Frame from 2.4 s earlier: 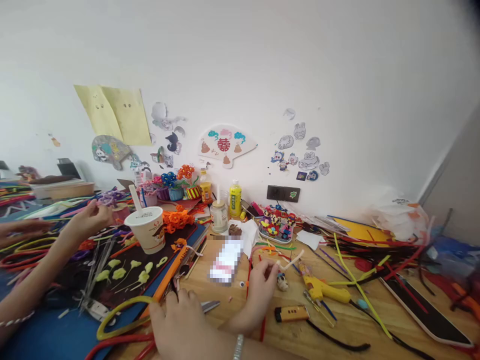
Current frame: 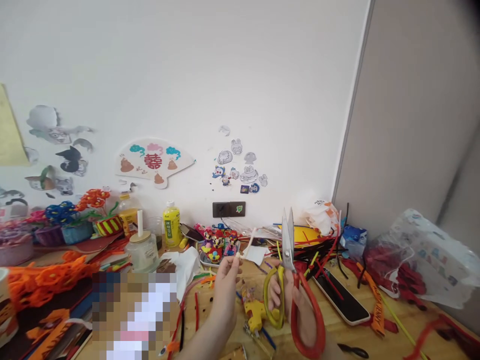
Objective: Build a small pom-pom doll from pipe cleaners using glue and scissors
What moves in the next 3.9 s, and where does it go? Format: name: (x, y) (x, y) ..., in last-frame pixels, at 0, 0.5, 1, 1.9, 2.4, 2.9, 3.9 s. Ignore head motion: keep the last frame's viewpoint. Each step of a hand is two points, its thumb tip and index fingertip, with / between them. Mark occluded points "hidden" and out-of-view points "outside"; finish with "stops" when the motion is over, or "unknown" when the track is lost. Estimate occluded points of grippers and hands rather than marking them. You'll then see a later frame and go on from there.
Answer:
large scissors with red and yellow handles: (290, 275) (270, 284) (275, 284) (286, 288) outside outside outside
cream pipe cleaner: (249, 243) (265, 228) (270, 239) hidden hidden hidden hidden
small folded cream pipe cleaner piece: hidden hidden hidden (271, 256) (223, 282) (224, 300) (220, 311)
left hand: (243, 256)/(241, 265) (256, 244)/(257, 256) (268, 253)/(265, 268) (275, 255)/(274, 266) (222, 284)/(218, 303) (223, 303)/(218, 325) (221, 315)/(224, 329)
right hand: (292, 281)/(269, 267) (261, 307)/(264, 269) (268, 295)/(266, 270) (277, 273)/(267, 276) outside/(299, 345) outside (275, 319)/(256, 295)

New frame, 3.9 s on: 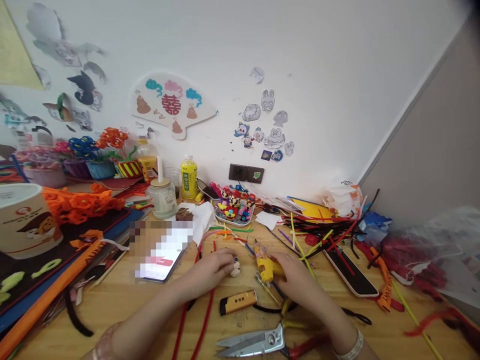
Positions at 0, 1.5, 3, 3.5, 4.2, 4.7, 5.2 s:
yellow hot glue gun: (267, 266) (283, 257) (277, 261) (271, 267) (262, 259) stops
small pom-pom doll head with colorful hat: (235, 267) (238, 257) (236, 254) (236, 254) (246, 268) (249, 272) (250, 265)
blue pipe cleaner: (251, 251) (269, 272) (252, 280) (249, 277) (277, 242) (286, 246) (286, 246)
small folded cream pipe cleaner piece: (235, 259) (232, 248) (229, 245) (232, 247) (245, 266) (253, 277) (261, 265)
left hand: (237, 263)/(238, 274) (232, 250)/(236, 263) (228, 247)/(231, 262) (234, 250)/(236, 263) (245, 268)/(247, 281) (254, 277)/(256, 291) (247, 269)/(249, 273)
right hand: (283, 275)/(266, 252) (277, 255)/(278, 267) (270, 262)/(276, 269) (251, 286)/(251, 283) (285, 251)/(281, 252) (253, 277)/(252, 277) (263, 266)/(265, 275)

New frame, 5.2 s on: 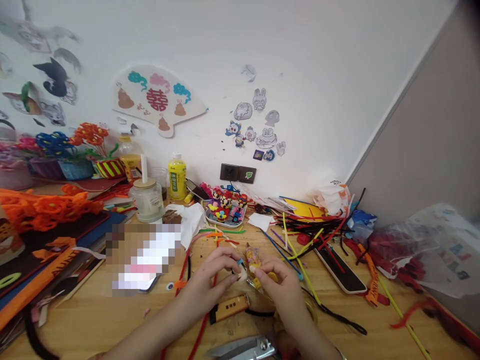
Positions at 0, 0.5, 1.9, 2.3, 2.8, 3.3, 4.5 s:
small folded cream pipe cleaner piece: (253, 269) (250, 273) (249, 277) stops

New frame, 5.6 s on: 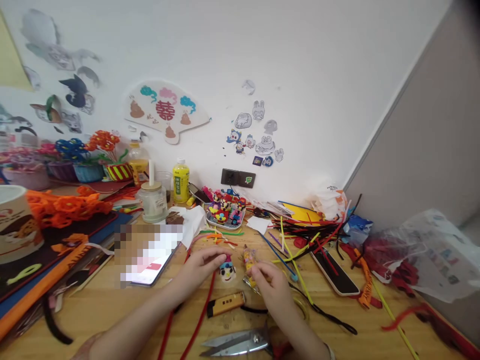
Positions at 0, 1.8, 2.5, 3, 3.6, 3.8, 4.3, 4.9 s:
cream pipe cleaner: (216, 237) hidden (226, 215) (249, 213) (257, 214) (257, 213) (253, 214) (260, 207)
left hand: (227, 257)/(233, 257) (226, 247)/(232, 246) (230, 213)/(230, 217) (247, 212)/(247, 216) (248, 218)/(252, 220) (252, 219)/(255, 219) (260, 212)/(255, 217) (259, 219)/(252, 216)
right hand: (253, 267)/(247, 277) (262, 260)/(257, 269) (341, 236)/(330, 237) (283, 226)/(273, 229) (267, 216)/(265, 223) (265, 216)/(261, 223) (258, 222)/(250, 226) (257, 222)/(251, 216)

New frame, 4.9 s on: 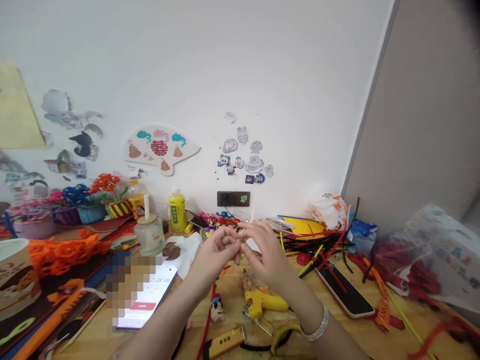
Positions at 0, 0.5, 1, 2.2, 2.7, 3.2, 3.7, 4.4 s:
cream pipe cleaner: (246, 229) (246, 244) (241, 244) (246, 241) (242, 243) (244, 243) (242, 243) (238, 243)
left hand: (245, 243)/(238, 240) (243, 241)/(241, 249) (243, 243)/(239, 255) (245, 242)/(242, 253) (242, 238)/(238, 251) (239, 245)/(241, 256) (240, 249)/(239, 262) (238, 245)/(235, 258)
right hand: (244, 245)/(237, 240) (240, 251)/(240, 243) (240, 253)/(241, 244) (246, 248)/(249, 260) (246, 242)/(244, 245) (248, 241)/(246, 249) (244, 243)/(244, 250) (246, 248)/(238, 250)

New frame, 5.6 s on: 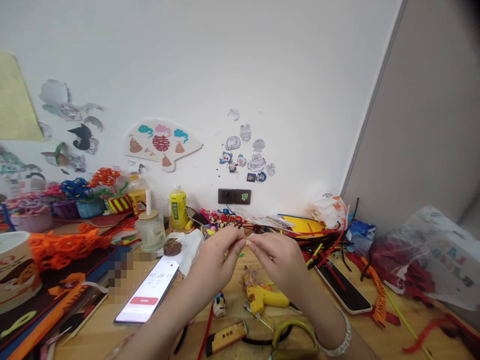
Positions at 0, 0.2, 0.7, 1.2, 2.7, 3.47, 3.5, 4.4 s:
cream pipe cleaner: (247, 241) (250, 239) (247, 243) (244, 252) (228, 235) (237, 230) (237, 231) (251, 229)
left hand: (243, 242)/(244, 251) (245, 244)/(248, 254) (242, 234)/(238, 248) (245, 235)/(236, 250) (249, 244)/(250, 245) (252, 246)/(248, 263) (253, 247)/(248, 264) (246, 246)/(248, 256)
right hand: (251, 245)/(245, 246) (253, 243)/(246, 249) (255, 249)/(246, 255) (251, 253)/(240, 252) (252, 243)/(250, 248) (252, 250)/(251, 260) (251, 252)/(250, 262) (250, 242)/(249, 249)

